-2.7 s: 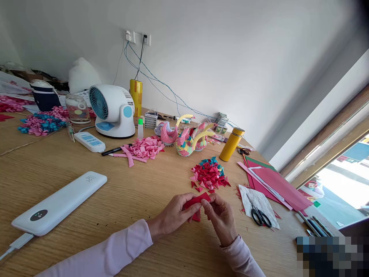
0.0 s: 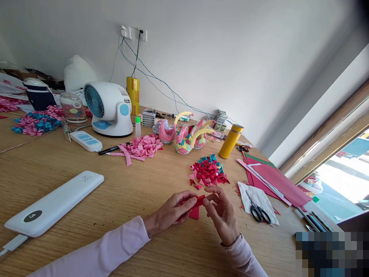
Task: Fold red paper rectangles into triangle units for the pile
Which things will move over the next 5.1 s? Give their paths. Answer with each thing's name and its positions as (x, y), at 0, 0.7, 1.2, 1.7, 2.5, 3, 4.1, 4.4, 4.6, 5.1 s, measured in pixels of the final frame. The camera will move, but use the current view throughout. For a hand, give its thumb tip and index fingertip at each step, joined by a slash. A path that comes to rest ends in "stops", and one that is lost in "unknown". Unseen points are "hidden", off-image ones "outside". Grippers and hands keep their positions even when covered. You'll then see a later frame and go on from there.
red paper rectangle: (199, 201) (200, 201) (200, 201) (199, 201) (203, 191) (188, 191) (191, 190) (191, 192) (191, 193) (192, 197)
left hand: (198, 198)/(201, 205) (198, 200)/(201, 205) (198, 200)/(202, 205) (197, 198)/(201, 205) (192, 191)/(194, 197) (189, 187)/(189, 190) (192, 191)/(191, 198) stops
right hand: (205, 200)/(206, 192) (204, 200)/(203, 192) (204, 201)/(203, 192) (204, 203)/(206, 199) (218, 193)/(217, 190) (202, 192)/(202, 196) (193, 190)/(193, 193) (193, 192)/(193, 192) (193, 192)/(193, 192) (194, 194)/(193, 197)

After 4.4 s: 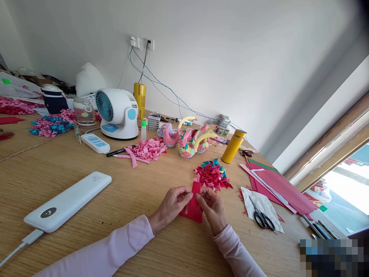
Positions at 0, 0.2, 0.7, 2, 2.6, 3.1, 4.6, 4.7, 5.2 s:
left hand: (196, 194)/(194, 202) (197, 195)/(193, 204) (196, 195)/(194, 203) (198, 205)/(196, 192) (201, 199)/(199, 200) (199, 197)/(200, 201) (197, 194)/(198, 193) (197, 193)/(197, 195) (196, 193)/(193, 193)

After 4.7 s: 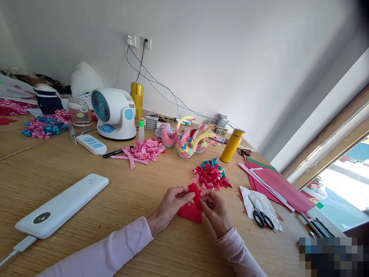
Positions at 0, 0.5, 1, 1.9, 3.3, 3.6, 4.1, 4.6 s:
left hand: (196, 194)/(196, 196) (195, 194)/(192, 194) (198, 199)/(196, 208) (196, 196)/(194, 196) (196, 195)/(197, 196) (195, 194)/(197, 194) (194, 194)/(197, 192) (194, 197)/(197, 190)

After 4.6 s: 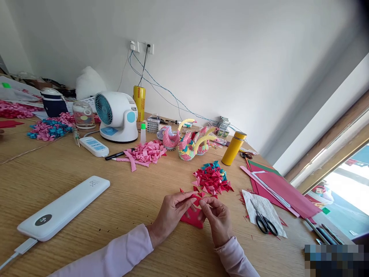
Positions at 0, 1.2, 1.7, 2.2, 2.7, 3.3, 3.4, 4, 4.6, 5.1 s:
red paper rectangle: (197, 199) (197, 197) (197, 197) (196, 200) (196, 205) (198, 207) (200, 199) (196, 198) stops
left hand: (195, 201)/(198, 194) (197, 199)/(201, 200) (197, 199)/(200, 204) (197, 199)/(197, 207) (195, 198)/(199, 201) (197, 204)/(201, 202) (197, 201)/(197, 203) (196, 198)/(199, 211) (198, 200)/(198, 209) (201, 208)/(199, 208)
right hand: (200, 202)/(199, 205) (201, 203)/(197, 201) (201, 203)/(199, 204) (201, 199)/(200, 205) (202, 199)/(195, 198) (201, 199)/(197, 195) (206, 197)/(197, 196) (206, 212)/(198, 211) (204, 208)/(202, 209) (201, 204)/(201, 208)

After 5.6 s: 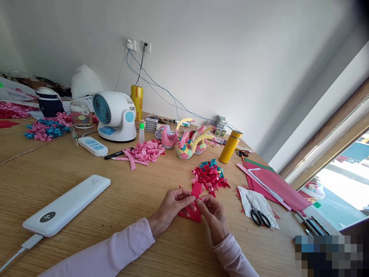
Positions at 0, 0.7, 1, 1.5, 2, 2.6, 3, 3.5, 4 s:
red paper rectangle: (197, 192) (200, 197) (199, 200) (197, 205) (197, 205) (195, 207) (196, 207) (197, 207) (196, 201)
left hand: (196, 197)/(195, 199) (198, 200)/(198, 203) (198, 199)/(198, 203) (197, 199)/(196, 204) (197, 199)/(195, 206) (198, 201)/(197, 207) (198, 201)/(196, 204) (197, 201)/(196, 201) (195, 195)/(195, 195)
right hand: (197, 200)/(199, 204) (201, 198)/(200, 195) (201, 202)/(200, 196) (200, 205)/(199, 205) (203, 201)/(199, 201) (198, 201)/(197, 205) (201, 200)/(199, 203) (201, 202)/(200, 203) (201, 197)/(196, 201)

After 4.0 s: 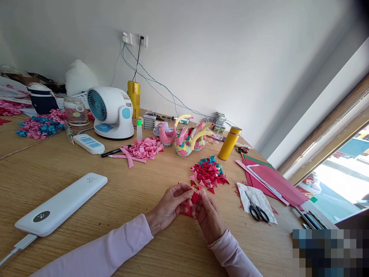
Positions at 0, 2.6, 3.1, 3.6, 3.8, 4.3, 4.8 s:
red paper rectangle: (195, 199) (195, 220) stops
right hand: (200, 194)/(194, 199) (234, 161)/(231, 159) (231, 160)/(228, 160) (215, 154)/(213, 155) (212, 156)/(211, 156) (208, 153)/(207, 154) (209, 145)/(206, 144)

